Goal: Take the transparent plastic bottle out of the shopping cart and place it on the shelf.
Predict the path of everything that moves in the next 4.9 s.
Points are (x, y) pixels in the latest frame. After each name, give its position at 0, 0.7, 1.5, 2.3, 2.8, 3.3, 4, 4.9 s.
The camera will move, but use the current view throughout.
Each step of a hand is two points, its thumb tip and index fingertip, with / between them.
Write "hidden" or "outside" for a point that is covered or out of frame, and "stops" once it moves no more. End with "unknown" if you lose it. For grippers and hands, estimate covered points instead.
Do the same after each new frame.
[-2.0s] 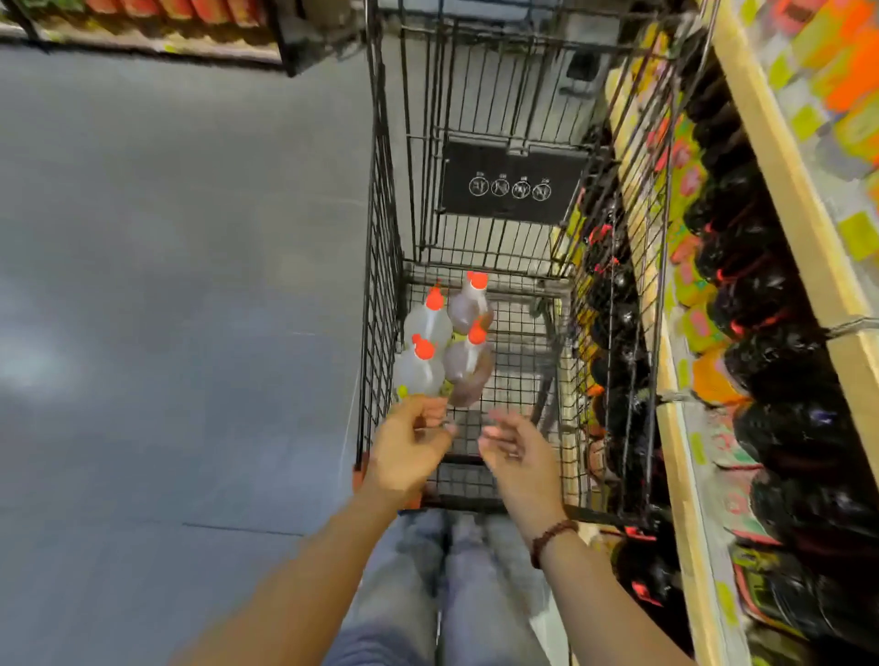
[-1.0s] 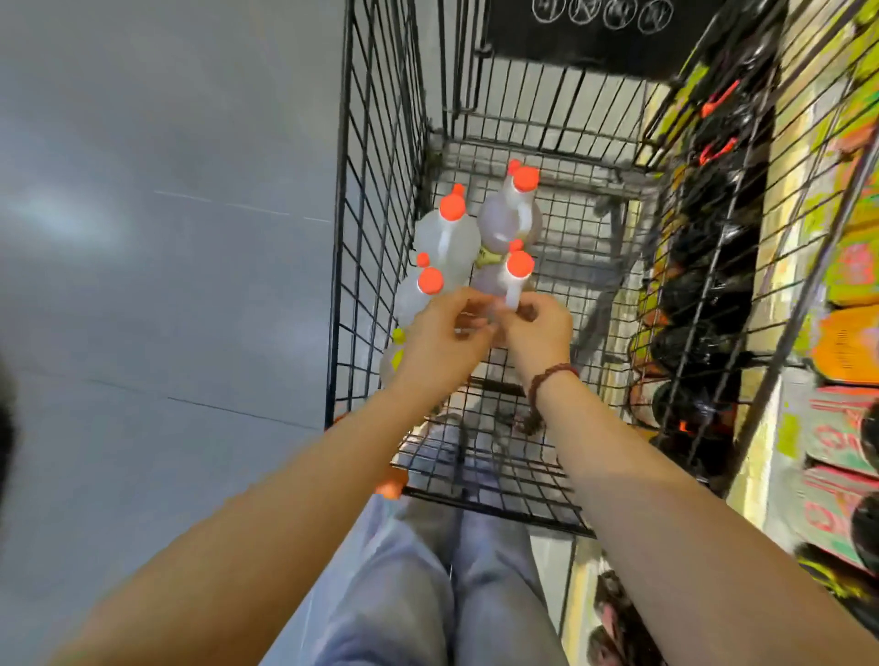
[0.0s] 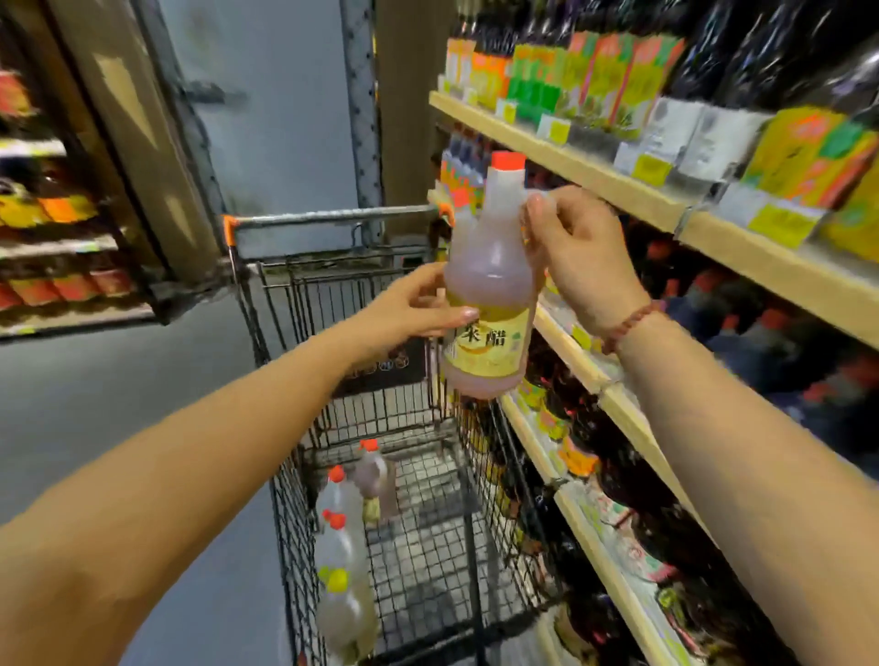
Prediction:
red-capped clear rice vinegar bottle with yellow label: (489, 288) outside hidden hidden hidden hidden hidden hidden
left hand: (486, 317)/(479, 270) outside unknown

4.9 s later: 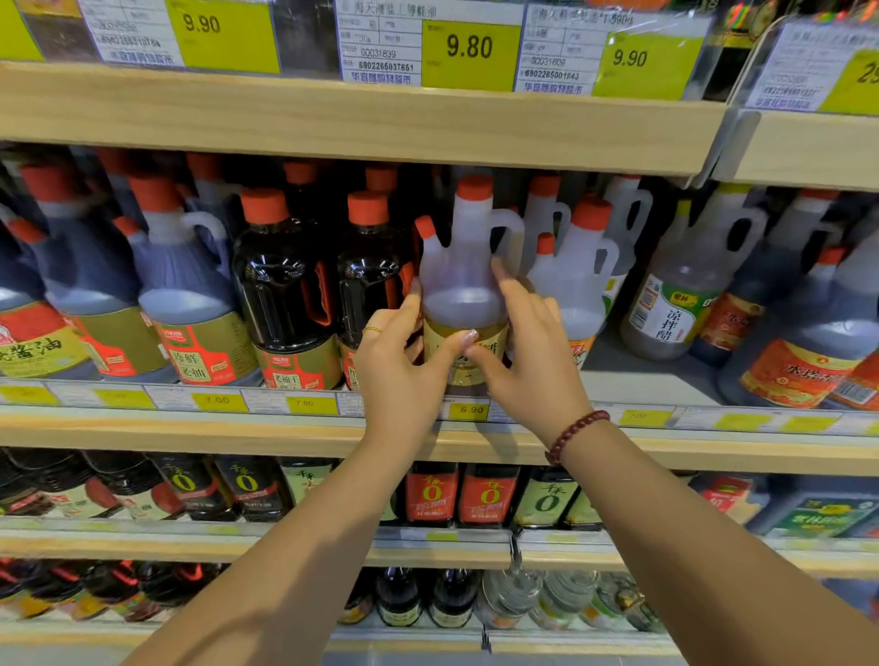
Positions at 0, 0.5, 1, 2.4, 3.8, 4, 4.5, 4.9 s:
red-capped clear rice vinegar bottle with yellow label: (466, 288) (466, 286) (469, 294) (458, 271) stops
left hand: (470, 331)/(418, 280) (464, 338)/(426, 279) (447, 356)/(441, 298) (454, 358)/(456, 307) unknown
right hand: (465, 341)/(490, 261) (470, 346)/(499, 258) (477, 373)/(484, 308) (471, 367)/(449, 311) unknown

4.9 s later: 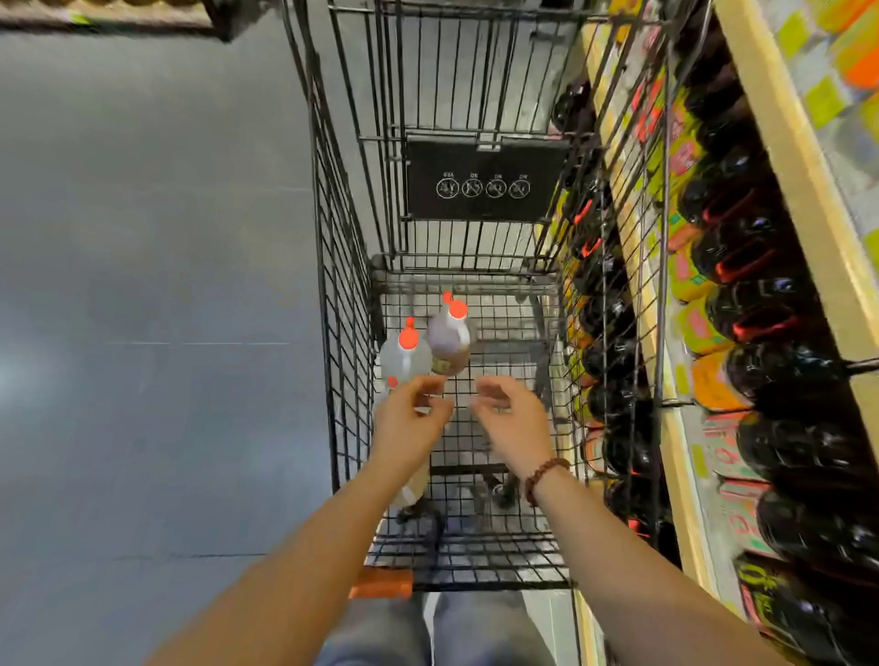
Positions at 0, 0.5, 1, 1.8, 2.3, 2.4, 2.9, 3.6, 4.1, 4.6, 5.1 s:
red-capped clear rice vinegar bottle with yellow label: (450, 338) (448, 334) (465, 345) (810, 156) hidden hidden hidden hidden hidden hidden hidden
left hand: (446, 396)/(447, 383) (445, 347)/(442, 335) (433, 351)/(436, 341) (782, 255)/(786, 163) unknown
right hand: (472, 396)/(471, 380) (451, 337)/(464, 333) (483, 326)/(483, 333) unknown

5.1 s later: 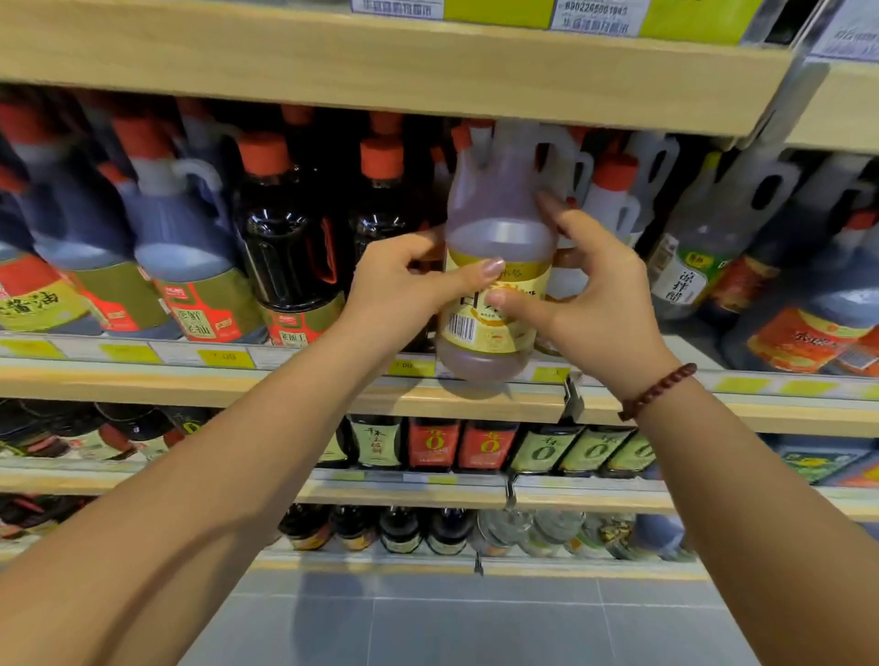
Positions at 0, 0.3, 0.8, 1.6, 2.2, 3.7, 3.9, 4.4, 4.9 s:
left hand: (495, 267)/(484, 260) (500, 279)/(477, 262) (489, 308)/(455, 255) (466, 317)/(441, 253) (442, 318)/(454, 256) unknown
right hand: (484, 287)/(534, 193) (485, 294)/(539, 206) (484, 314)/(523, 243) (488, 336)/(517, 244) (483, 310)/(513, 253) unknown

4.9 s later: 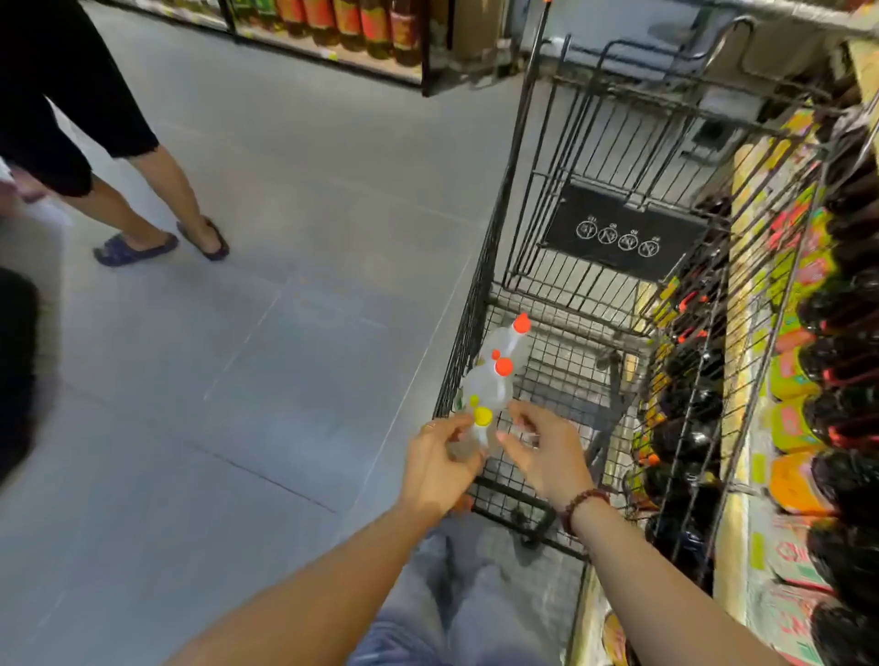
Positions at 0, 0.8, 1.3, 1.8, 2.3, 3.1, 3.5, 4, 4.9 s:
yellow-capped clear vinegar bottle with green and white label: (475, 433) (473, 430) (528, 414) (754, 239) outside outside hidden hidden hidden
left hand: (482, 450)/(478, 421) (472, 445)/(468, 415) (513, 427)/(505, 394) (735, 227)/(746, 205) outside unknown
right hand: (496, 432)/(502, 409) (474, 448)/(473, 451) (544, 390)/(546, 408) outside unknown

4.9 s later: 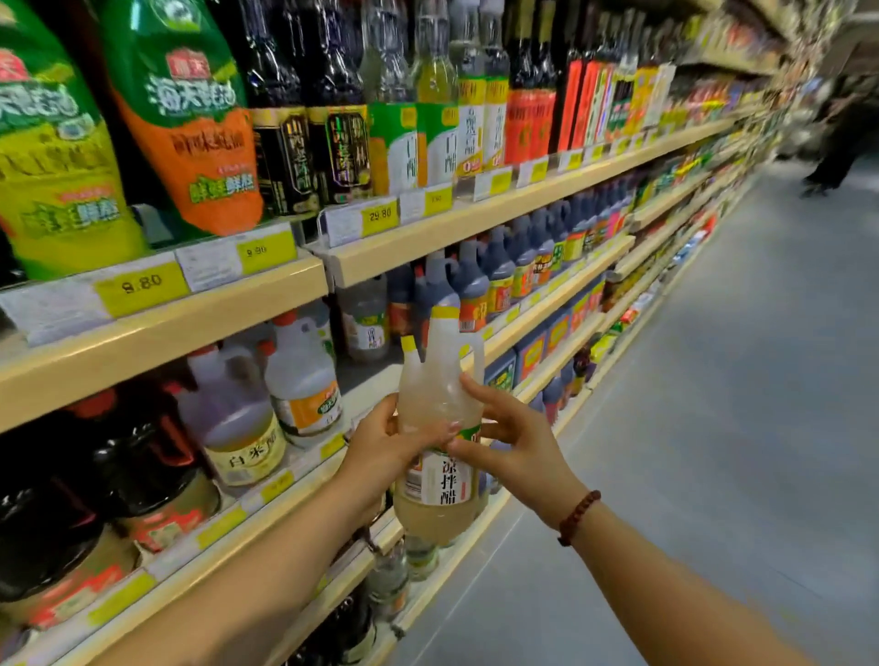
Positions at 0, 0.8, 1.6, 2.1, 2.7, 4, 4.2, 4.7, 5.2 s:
yellow-capped clear vinegar bottle with green and white label: (438, 433) (423, 328) (397, 307) (396, 313) (399, 314) hidden hidden hidden hidden
left hand: (455, 422)/(432, 396) (429, 319)/(408, 312) (413, 321)/(392, 306) (415, 328)/(382, 312) (424, 326)/(382, 319) unknown
right hand: (445, 446)/(460, 378) (437, 329)/(422, 293) (409, 322)/(397, 290) (410, 328)/(408, 311) (424, 330)/(417, 303) unknown

